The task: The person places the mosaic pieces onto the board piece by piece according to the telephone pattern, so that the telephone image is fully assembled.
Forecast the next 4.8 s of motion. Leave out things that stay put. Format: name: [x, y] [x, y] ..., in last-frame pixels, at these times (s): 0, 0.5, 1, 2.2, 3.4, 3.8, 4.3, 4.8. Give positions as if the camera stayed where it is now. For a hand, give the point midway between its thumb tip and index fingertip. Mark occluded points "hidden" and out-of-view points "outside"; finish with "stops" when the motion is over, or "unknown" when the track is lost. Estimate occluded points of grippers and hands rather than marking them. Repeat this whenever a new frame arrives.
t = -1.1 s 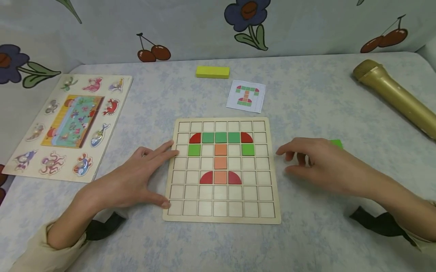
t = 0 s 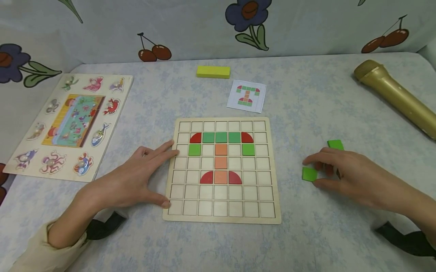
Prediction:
green square tile: [309, 174] [302, 175] [272, 178] [206, 192] stops
right hand: [314, 176] [308, 176] [277, 181] [210, 194] [214, 195] [241, 189] [313, 168] [340, 164]

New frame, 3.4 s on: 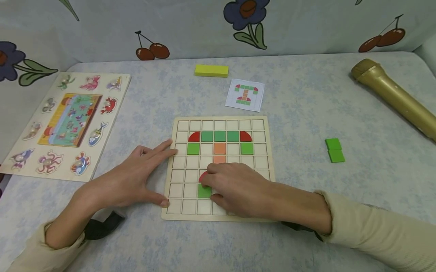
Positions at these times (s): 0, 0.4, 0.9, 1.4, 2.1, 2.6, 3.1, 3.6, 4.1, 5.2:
green square tile: [337, 156] [337, 156] [337, 156] [337, 156] [337, 157] [325, 167] [319, 167] [273, 177] [225, 192] [219, 191]
right hand: [213, 194] [240, 188] [311, 166] [338, 162] [338, 164] [330, 172] [324, 172] [278, 182] [228, 194] [222, 193]

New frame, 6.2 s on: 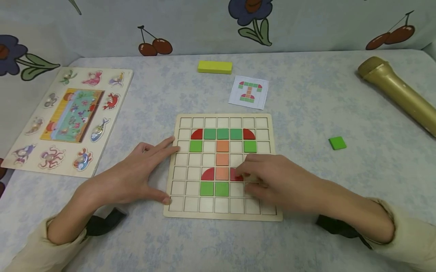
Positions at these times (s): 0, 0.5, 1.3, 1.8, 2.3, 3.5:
green square tile: [338, 143] [338, 143] [336, 144] [318, 150] [267, 183] hidden
right hand: [243, 185] [313, 145] [345, 148] [327, 154] [274, 189] unknown

